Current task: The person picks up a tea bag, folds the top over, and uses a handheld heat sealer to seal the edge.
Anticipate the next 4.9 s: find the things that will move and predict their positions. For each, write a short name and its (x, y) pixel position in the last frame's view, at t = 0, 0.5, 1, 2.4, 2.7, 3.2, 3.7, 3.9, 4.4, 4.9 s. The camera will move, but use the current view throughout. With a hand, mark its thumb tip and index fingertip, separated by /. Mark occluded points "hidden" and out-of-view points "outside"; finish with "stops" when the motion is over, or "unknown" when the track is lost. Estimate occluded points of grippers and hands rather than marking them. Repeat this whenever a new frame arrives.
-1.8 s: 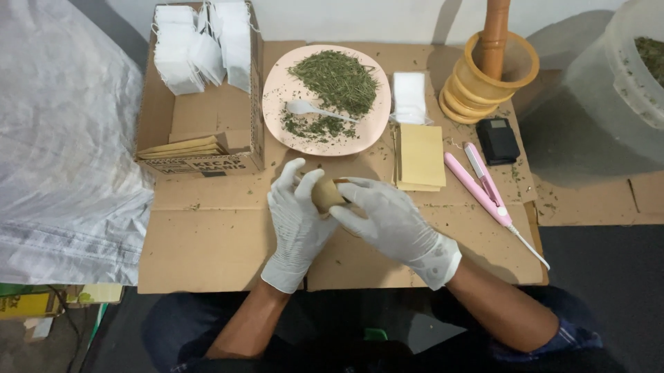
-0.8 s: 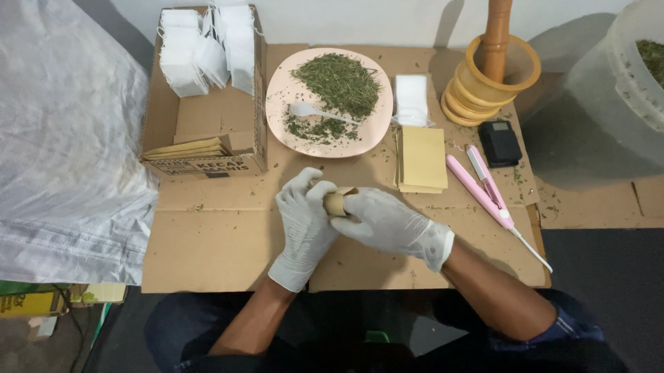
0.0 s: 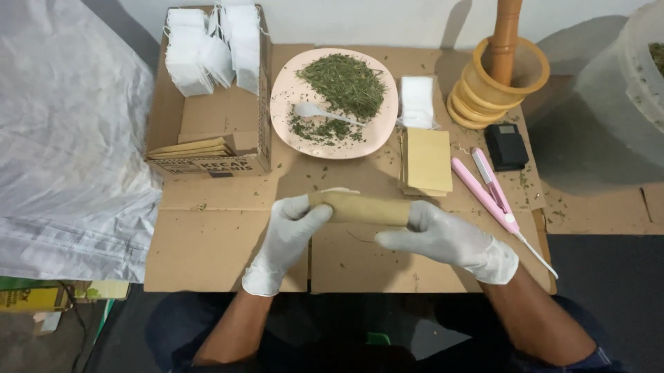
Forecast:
brown paper tea pouch: (361, 209) (355, 221) (354, 222) (333, 188) (355, 229) (348, 233) (348, 242) (348, 242) (347, 244) (354, 220)
left hand: (341, 203)/(348, 195) (359, 234)/(360, 216) (365, 235)/(371, 217) (331, 200)/(335, 186) (338, 220)/(341, 194) (330, 199)/(336, 191) (335, 209)/(344, 199) (336, 211)/(344, 198) (339, 213)/(347, 205) (351, 222)/(355, 194)
right hand: (379, 242)/(356, 220) (360, 257)/(328, 228) (365, 260)/(336, 229) (362, 202)/(369, 211) (379, 224)/(394, 218) (361, 200)/(353, 191) (358, 210)/(354, 189) (364, 211)/(357, 203) (361, 216)/(354, 211) (380, 200)/(373, 195)

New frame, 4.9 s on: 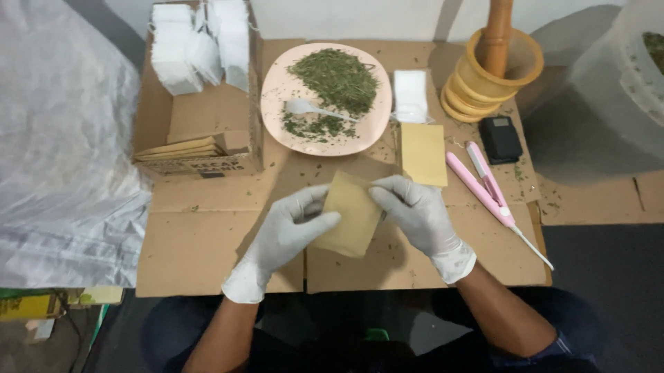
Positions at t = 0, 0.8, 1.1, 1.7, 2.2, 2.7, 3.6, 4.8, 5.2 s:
brown paper tea pouch: (350, 214) (354, 199) (352, 197) (365, 204) (366, 214) (365, 215) hidden hidden hidden
pink handheld heat sealer: (485, 188) (485, 178) (501, 167) (411, 202) (403, 195) (399, 193) (395, 191) (385, 171) (382, 175)
left hand: (346, 217)/(349, 188) (338, 205)/(344, 193) (338, 204)/(345, 191) (354, 216)/(360, 206) (346, 219)/(352, 212) (347, 219)/(353, 211) (373, 201)/(371, 169) (358, 184)/(363, 157) (356, 189)/(365, 160)
right hand: (375, 193)/(368, 189) (469, 189)/(502, 183) (492, 180)/(506, 165) (403, 225)/(405, 177) (392, 210)/(394, 178) (394, 206)/(392, 180) (396, 207)/(394, 181) (387, 187)/(384, 161) (389, 193)/(382, 167)

